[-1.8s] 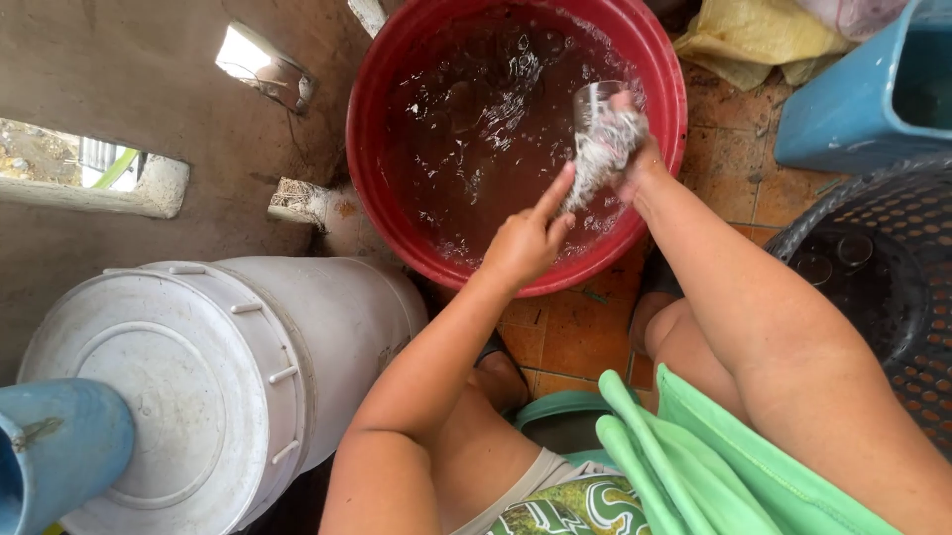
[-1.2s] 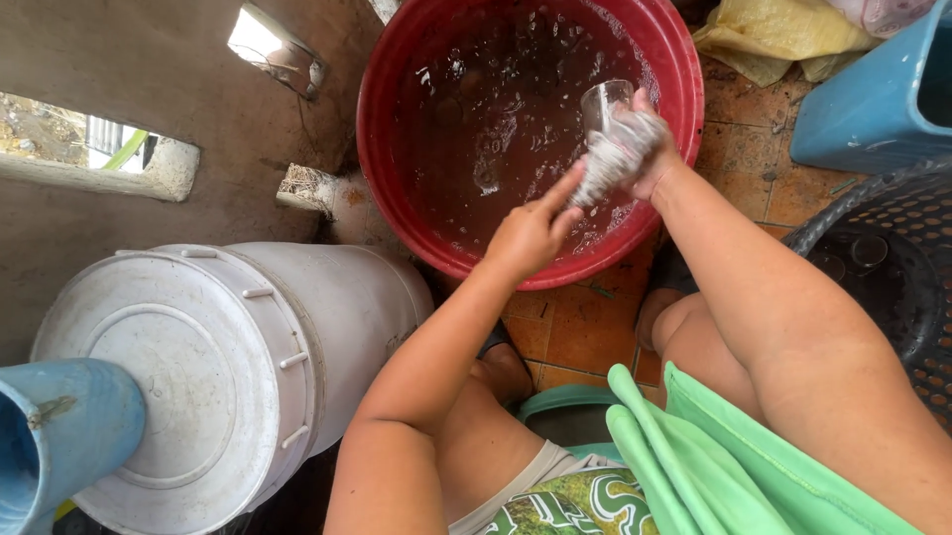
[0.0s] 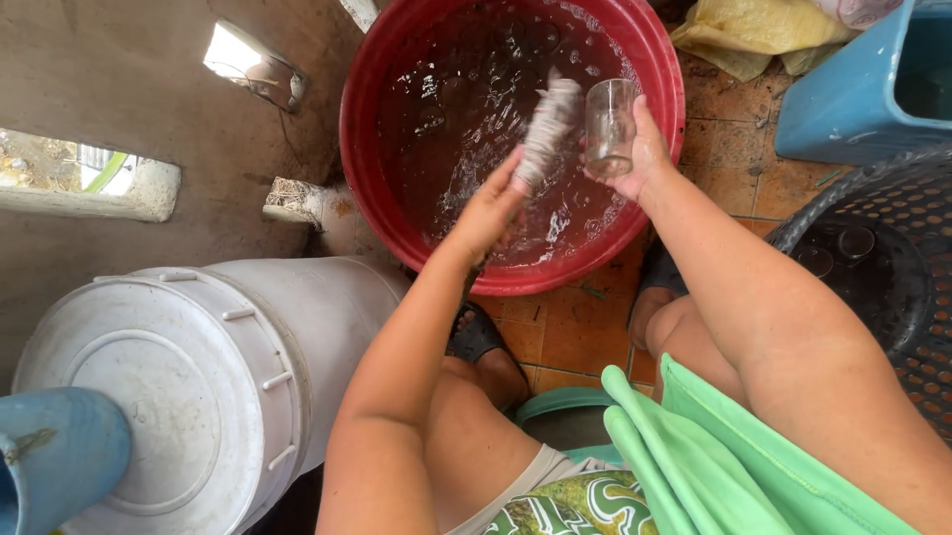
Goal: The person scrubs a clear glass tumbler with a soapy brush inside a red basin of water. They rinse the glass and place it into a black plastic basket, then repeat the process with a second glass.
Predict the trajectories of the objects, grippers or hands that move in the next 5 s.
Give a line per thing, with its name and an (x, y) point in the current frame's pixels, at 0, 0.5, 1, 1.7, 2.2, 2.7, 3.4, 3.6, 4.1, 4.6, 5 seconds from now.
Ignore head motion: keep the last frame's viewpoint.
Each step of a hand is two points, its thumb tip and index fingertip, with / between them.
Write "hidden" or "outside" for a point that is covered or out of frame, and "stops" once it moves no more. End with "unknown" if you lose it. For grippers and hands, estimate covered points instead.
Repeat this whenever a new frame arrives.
clear glass tumbler: (610, 129) (587, 124) (587, 119) (589, 132) (592, 151) (596, 135) (588, 156) (583, 158) (562, 151) (598, 135) (594, 145)
bottle brush with white cloth head: (537, 156) (577, 163) (569, 166) (525, 128) (559, 147) (462, 200) (564, 164) (552, 155) (471, 155) (525, 156) (565, 159)
left hand: (526, 187)/(520, 148) (564, 209)/(568, 168) (559, 215)/(562, 172) (520, 175)/(507, 125) (550, 191)/(551, 149) (472, 226)/(463, 202) (559, 205)/(557, 163) (545, 195)/(539, 149) (475, 178)/(466, 153) (514, 176)/(512, 155) (560, 199)/(559, 158)
right hand: (643, 96)/(601, 119) (583, 121)/(568, 131) (596, 104)/(568, 124) (601, 108)/(578, 128) (599, 114)/(574, 133) (610, 111)/(581, 130) (608, 104)/(572, 133) (590, 109)/(560, 136) (585, 113)/(546, 143) (623, 98)/(589, 130) (582, 115)/(568, 140)

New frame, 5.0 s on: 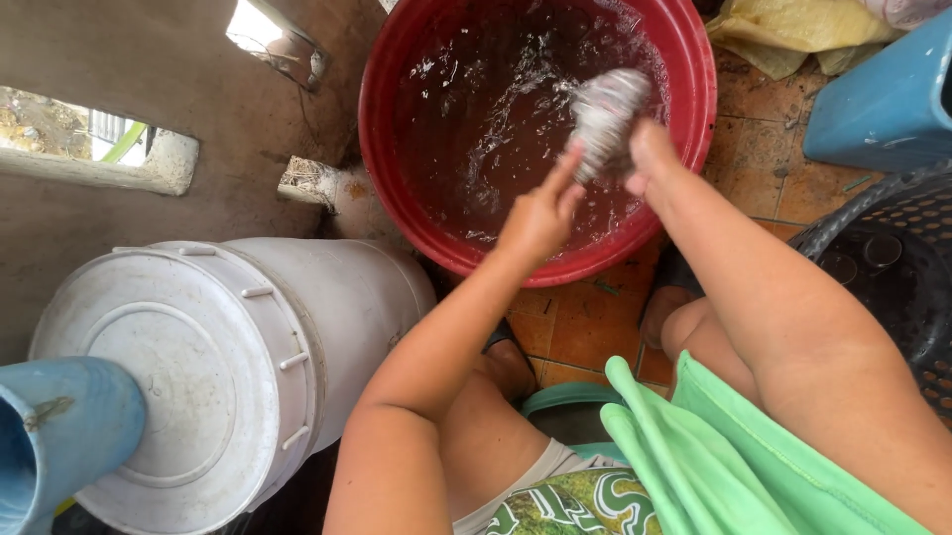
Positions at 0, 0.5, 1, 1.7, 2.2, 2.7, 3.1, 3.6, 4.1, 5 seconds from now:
clear glass tumbler: (619, 137) (594, 138) (609, 130) (597, 134) (610, 121) (601, 152) (621, 132) (596, 148) (594, 122) (585, 125)
bottle brush with white cloth head: (593, 149) (548, 113) (524, 181) (551, 106) (615, 161) (542, 115) (499, 198) (563, 120) (510, 128) (515, 117)
left hand: (586, 189)/(586, 147) (553, 153)/(540, 109) (513, 188)/(514, 180) (542, 146)/(533, 103) (591, 204)/(598, 166) (538, 155)/(532, 115) (505, 205)/(495, 200) (559, 163)/(552, 115) (503, 149)/(492, 114) (508, 142)/(497, 102)
right hand: (610, 105)/(592, 131) (608, 108)/(592, 128) (627, 104)/(606, 116) (609, 97)/(582, 119) (629, 75)/(571, 118) (626, 98)/(574, 131) (645, 98)/(609, 126) (640, 102)/(616, 123) (603, 100)/(578, 117) (604, 105)/(560, 126)

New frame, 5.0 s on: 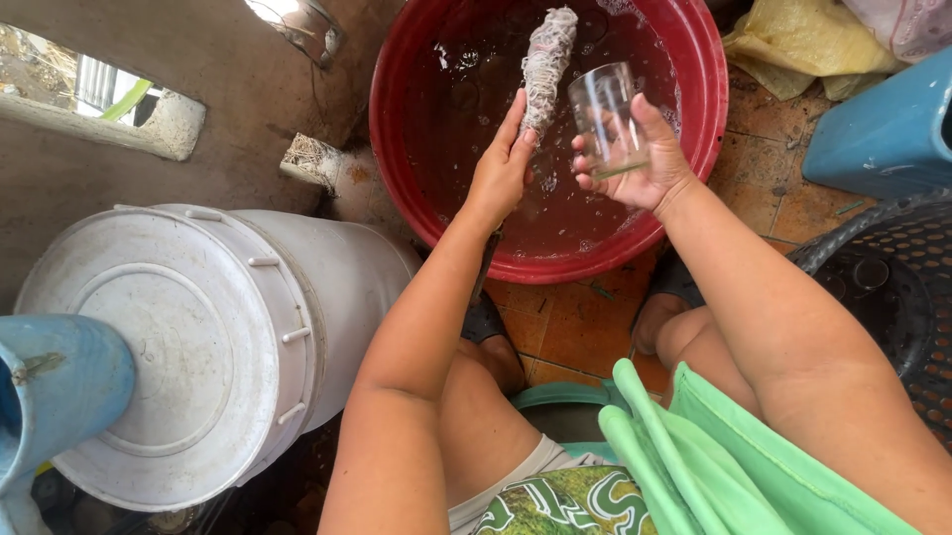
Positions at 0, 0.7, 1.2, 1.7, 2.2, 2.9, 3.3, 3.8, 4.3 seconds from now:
clear glass tumbler: (610, 120) (607, 120) (585, 132) (607, 148) (606, 121) (611, 128) (615, 122) (628, 143) (618, 135)
bottle brush with white cloth head: (538, 107) (518, 103) (616, 148) (573, 110) (632, 155) (636, 173) (638, 172) (586, 117) (603, 139)
left hand: (530, 133)/(522, 91) (514, 127)/(496, 89) (594, 175)/(597, 128) (557, 148)/(552, 95) (605, 186)/(609, 137) (615, 199)/(620, 153) (616, 199)/(622, 151) (571, 151)/(563, 99) (590, 168)/(586, 122)
right hand: (633, 101)/(583, 120) (643, 86)/(585, 104) (611, 116)/(577, 143) (627, 107)/(593, 127) (637, 106)/(603, 117) (642, 102)/(595, 119) (644, 105)/(607, 120) (649, 104)/(619, 137) (652, 113)/(610, 119)

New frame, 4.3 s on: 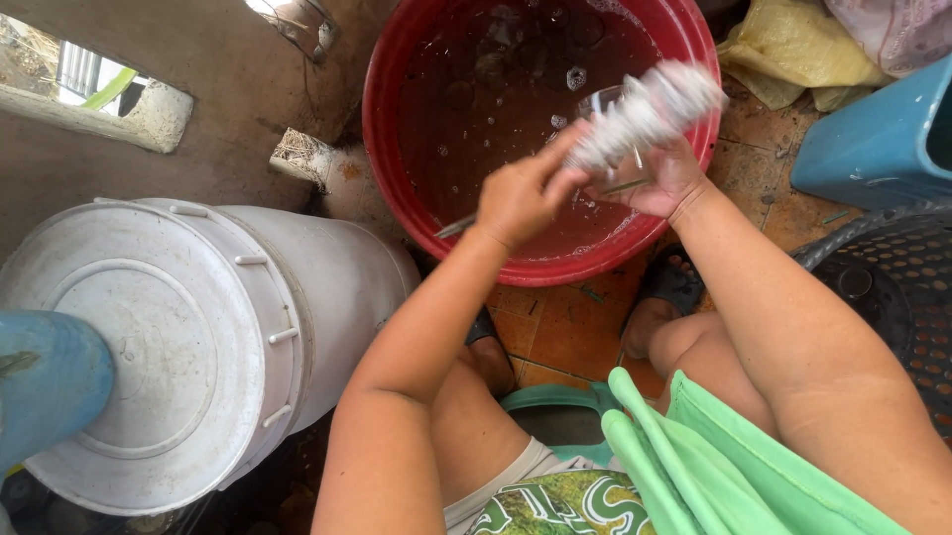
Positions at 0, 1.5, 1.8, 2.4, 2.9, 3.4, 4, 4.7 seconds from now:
clear glass tumbler: (616, 143) (624, 136) (642, 121) (672, 75) (687, 81) (648, 105) (656, 97) (649, 105)
bottle brush with white cloth head: (601, 146) (600, 146) (537, 101) (521, 163) (549, 178) (565, 174) (573, 194) (555, 176)
left hand: (587, 175)/(585, 129) (583, 178)/(581, 127) (530, 131)/(523, 98) (516, 184)/(510, 171) (533, 216)/(526, 179) (522, 217)/(553, 189) (547, 226)/(555, 183) (516, 214)/(523, 179)
right hand: (650, 122)/(608, 127) (655, 120)/(603, 133) (658, 130)/(633, 123) (707, 78)/(692, 69) (736, 32)/(702, 64) (654, 61)/(651, 87) (664, 57)/(678, 65) (673, 72)/(657, 81)

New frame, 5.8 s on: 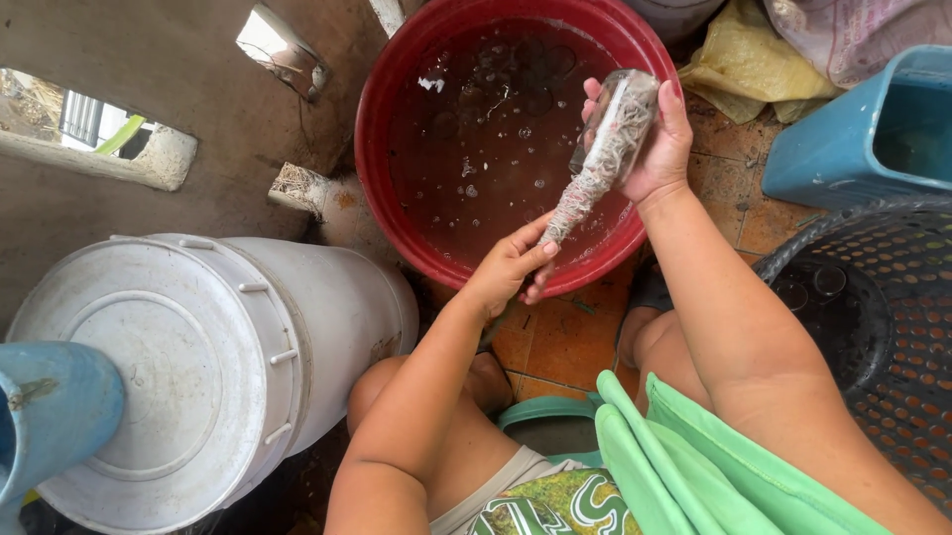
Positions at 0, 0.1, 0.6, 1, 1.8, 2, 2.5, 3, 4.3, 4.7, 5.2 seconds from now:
clear glass tumbler: (617, 123) (615, 130) (584, 141) (592, 133) (590, 122) (588, 130) (609, 122) (631, 109) (646, 104) (652, 107) (609, 129)
bottle brush with white cloth head: (573, 210) (576, 216) (554, 200) (563, 220) (553, 203) (545, 200) (545, 202) (546, 217) (551, 210) (528, 208) (554, 217)
left hand: (555, 247)/(563, 210) (555, 247)/(574, 215) (544, 241)/(536, 197) (552, 231)/(591, 244) (550, 224)/(558, 226) (542, 224)/(531, 201) (541, 230)/(525, 202) (549, 251)/(535, 227) (521, 240)/(525, 208) (512, 243)/(501, 221) (543, 241)/(544, 212)
right hand: (664, 84)/(611, 82) (658, 96)/(598, 90) (581, 106)/(611, 99) (648, 94)/(583, 99) (633, 89)/(592, 90) (615, 81)/(581, 101) (627, 90)/(608, 91) (660, 79)/(638, 81) (680, 77)/(654, 75) (688, 88)/(659, 63) (610, 97)/(603, 103)

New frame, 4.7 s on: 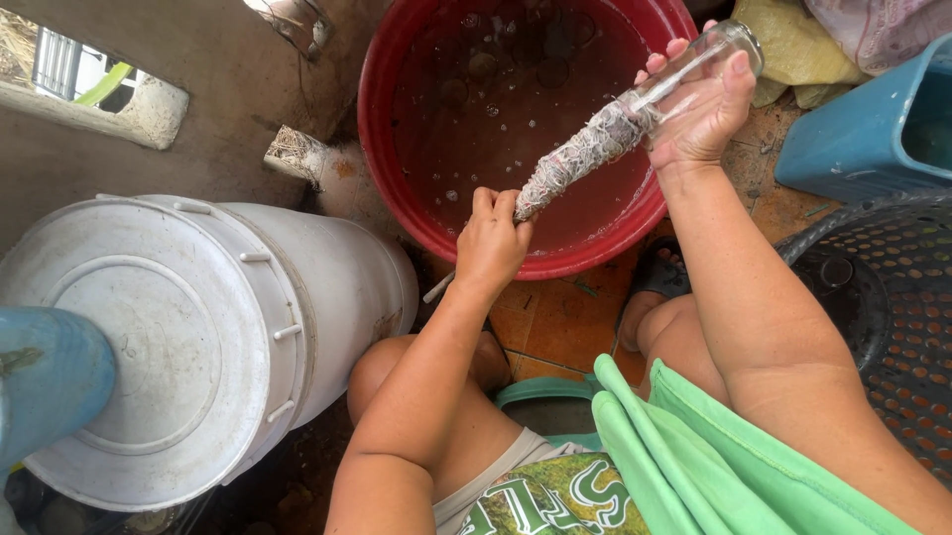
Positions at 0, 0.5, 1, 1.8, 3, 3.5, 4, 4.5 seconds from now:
clear glass tumbler: (693, 79) (643, 101) (630, 105) (686, 99) (630, 93) (653, 104) (635, 91) (672, 98)
bottle brush with white cloth head: (546, 183) (575, 194) (559, 180) (562, 175) (581, 184) (597, 195) (583, 179) (497, 151)
left hand: (527, 219)/(516, 196) (562, 219)/(563, 188) (544, 207)/(533, 176) (542, 213)/(538, 173) (566, 210)/(574, 173) (584, 206)/(594, 216) (576, 202)/(577, 173) (490, 176)/(498, 160)
right hand: (739, 59)/(705, 30) (649, 65)/(639, 73) (646, 61)/(645, 71) (720, 59)/(718, 74) (692, 52)/(626, 46) (727, 66)/(644, 50) (663, 42)/(658, 48) (701, 61)/(701, 63)

